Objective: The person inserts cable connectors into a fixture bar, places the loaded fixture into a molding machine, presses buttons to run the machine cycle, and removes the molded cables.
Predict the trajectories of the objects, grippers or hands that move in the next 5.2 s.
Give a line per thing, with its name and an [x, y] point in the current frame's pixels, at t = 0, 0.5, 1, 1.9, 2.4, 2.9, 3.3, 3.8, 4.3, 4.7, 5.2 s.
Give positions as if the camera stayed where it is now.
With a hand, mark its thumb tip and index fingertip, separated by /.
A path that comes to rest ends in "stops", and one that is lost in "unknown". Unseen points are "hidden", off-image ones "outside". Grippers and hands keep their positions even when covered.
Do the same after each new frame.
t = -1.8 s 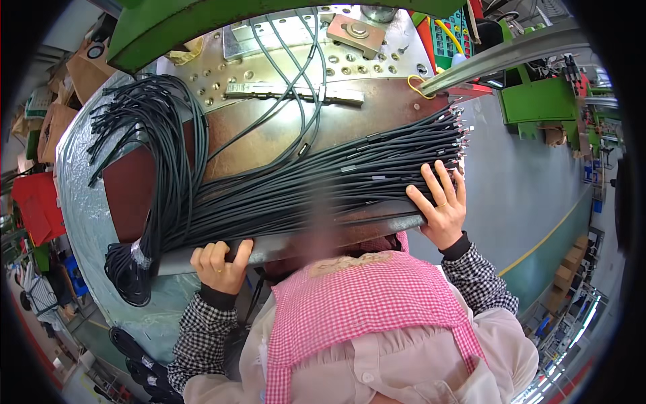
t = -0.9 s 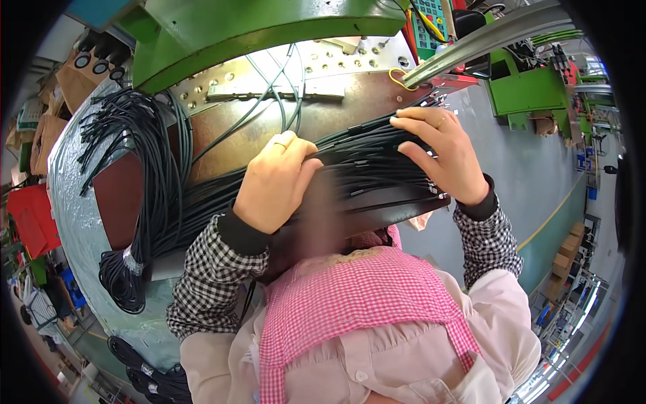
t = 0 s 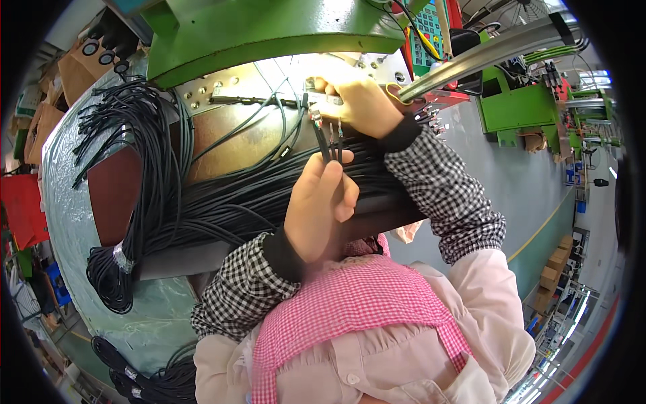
metal fixture bar: [278, 100] [326, 129] [317, 130] [332, 126] [327, 128] [323, 139] [323, 142] [314, 140] [327, 139] [325, 132] [328, 134]
small bunch of black cables: [331, 151] [341, 165] [301, 169] [329, 163] [333, 164] [343, 174] [350, 181] [349, 177] [363, 185] [359, 180] [358, 177]
left hand: [335, 161]/[351, 156] [352, 174]/[363, 178] [304, 170]/[307, 175] [312, 149]/[322, 144] [315, 156]/[310, 166] [312, 163]/[318, 171] [306, 174]/[322, 184] [367, 216]/[365, 219] [300, 157]/[304, 149] [298, 159]/[298, 136] [256, 84]/[252, 68]
right hand: [312, 109]/[319, 88] [355, 158]/[342, 137] [307, 137]/[307, 130] [346, 121]/[343, 109] [339, 130]/[338, 124] [350, 130]/[350, 119] [347, 140]/[346, 131] [348, 141]/[340, 130] [358, 142]/[361, 132] [361, 136]/[360, 123] [364, 62]/[346, 43]

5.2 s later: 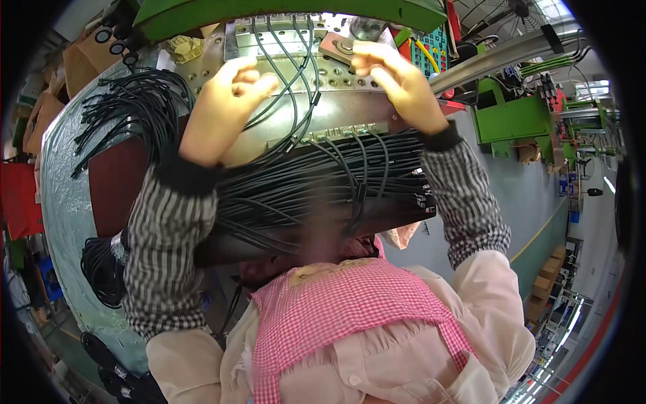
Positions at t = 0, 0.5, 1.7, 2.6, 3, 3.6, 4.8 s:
metal fixture bar: [341, 133] [341, 133] [323, 138] hidden hidden [235, 20] hidden
metal fixture bar: [278, 24] [286, 29] [312, 80] stops
small bunch of black cables: [301, 96] [290, 83] hidden hidden hidden hidden hidden
small bunch of black cables: [360, 182] [360, 182] [363, 194] [276, 95] [276, 92] [245, 103] [285, 103]
left hand: [269, 83]/[265, 67] [269, 28]/[299, 38] [355, 195]/[372, 199] [288, 46]/[297, 51] [263, 53]/[270, 48] [250, 23]/[250, 15] [219, 258]/[219, 249]
right hand: [372, 70]/[356, 51] [325, 2]/[330, 6] [368, 139]/[359, 115] [318, 21]/[319, 20] [308, 43]/[297, 28] [333, 35]/[319, 15] [395, 212]/[389, 194]

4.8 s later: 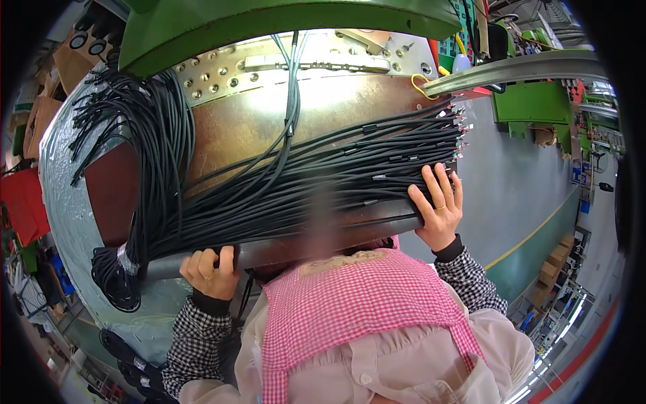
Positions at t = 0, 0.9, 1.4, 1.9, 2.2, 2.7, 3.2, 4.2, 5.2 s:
metal fixture bar: [317, 64] [317, 64] [320, 61] [357, 110] [359, 109] [328, 115] [330, 116] [329, 129] [325, 134]
small bunch of black cables: hidden [338, 137] [329, 140] [329, 153] [335, 159] [292, 166] [302, 157] [310, 152] [332, 165]
left hand: [229, 253]/[228, 246] [311, 169]/[308, 156] [334, 154]/[353, 139] [336, 166]/[355, 163] [343, 181]/[357, 182] [287, 172]/[319, 157] [301, 164]/[335, 169] [311, 160]/[342, 172] [334, 174]/[335, 183]
right hand: [412, 203]/[407, 186] [385, 142]/[381, 116] [337, 90]/[337, 76] [368, 150]/[351, 133] [365, 172]/[362, 158] [335, 115]/[335, 102] [337, 114]/[336, 103] [346, 133]/[333, 117] [346, 132]/[343, 124]

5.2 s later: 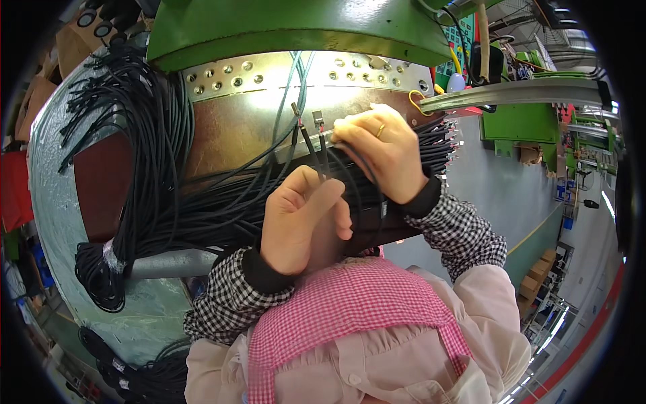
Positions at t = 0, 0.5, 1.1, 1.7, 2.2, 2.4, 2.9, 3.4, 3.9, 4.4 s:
metal fixture bar: hidden hidden hidden [291, 4] [291, 4] [291, 4] [291, 4] [313, 30] [293, 71] [305, 71]
metal fixture bar: [323, 141] [332, 139] [340, 139] [350, 132] [344, 133] [336, 133] [336, 145] stops
small bunch of black cables: [295, 91] [295, 91] [295, 91] [295, 91] [295, 91] [295, 91] [297, 77] [306, 88] hidden hidden
small bunch of black cables: [328, 172] [359, 176] [370, 181] [386, 170] [383, 179] [377, 180] [369, 186] stops
black plastic molding runner: hidden hidden hidden hidden hidden hidden hidden hidden [291, 79] [332, 44]
left hand: [332, 181]/[331, 190] [347, 183]/[346, 192] [355, 182]/[347, 199] [397, 206]/[395, 192] [384, 212]/[381, 199] [378, 216]/[377, 202] [294, 33]/[312, 47] [303, 69]/[316, 99] [46, 170]/[54, 160] [315, 176]/[332, 171]
right hand: [343, 140]/[342, 133] [367, 133]/[369, 123] [379, 131]/[372, 120] [395, 123]/[396, 113] [388, 125]/[391, 114] [381, 128]/[384, 117] outside [317, 19]/[318, 50] [317, 86]/[310, 71] [342, 52]/[333, 45]

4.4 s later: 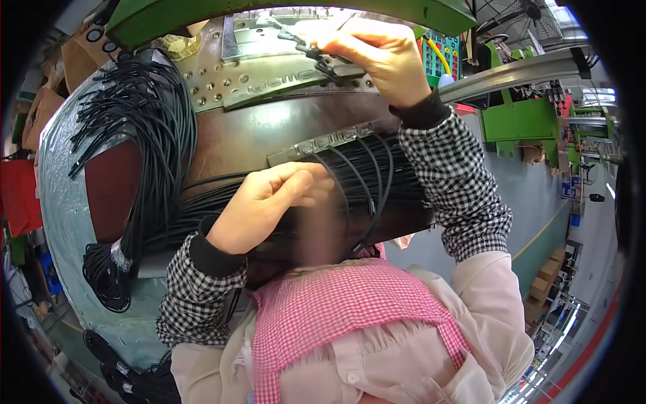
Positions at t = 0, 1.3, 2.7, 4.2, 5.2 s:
metal fixture bar: [293, 83] [293, 83] [293, 83] [293, 83] [344, 135]
small bunch of black cables: [361, 182] [278, 99] [296, 112] stops
small bunch of black cables: hidden hidden hidden [330, 148] [339, 160]
left hand: [306, 177]/[324, 173] [282, 33]/[309, 36] [228, 261]/[219, 256] [305, 165]/[303, 158] [341, 165]/[357, 169]
right hand: [325, 62]/[317, 57] [313, 21]/[312, 19] [402, 218]/[397, 192] [369, 158]/[366, 131] [370, 147]/[363, 125]

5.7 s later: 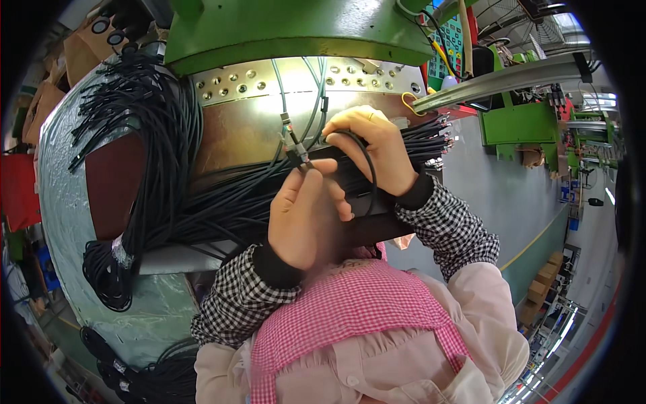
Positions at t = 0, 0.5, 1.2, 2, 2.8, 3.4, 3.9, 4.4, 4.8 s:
metal fixture bar: [338, 134] [325, 135] [333, 138] [346, 136] [332, 144] [339, 139] [329, 145] stops
metal fixture bar: hidden hidden hidden hidden hidden hidden hidden [287, 14] [289, 51]
small bunch of black cables: [308, 101] [308, 101] [308, 101] [308, 101] [308, 101] [308, 101] [307, 96] [297, 83] [300, 105]
small bunch of black cables: [308, 165] [321, 166] [338, 165] [366, 178] [368, 189] [366, 196] [359, 187] stops
left hand: [312, 170]/[331, 165] [333, 171]/[339, 172] [320, 169]/[339, 175] [315, 153]/[353, 154] [373, 243]/[373, 246] [292, 138]/[287, 121] [291, 51]/[311, 55] [286, 33]/[313, 41] [314, 110]/[332, 132]
right hand: [333, 138]/[335, 130] [353, 149]/[338, 133] [351, 139]/[349, 131] [374, 132]/[378, 125] [375, 130]/[377, 120] [370, 139]/[373, 131] [393, 107]/[376, 100] [340, 3]/outside [295, 53]/[293, 67]

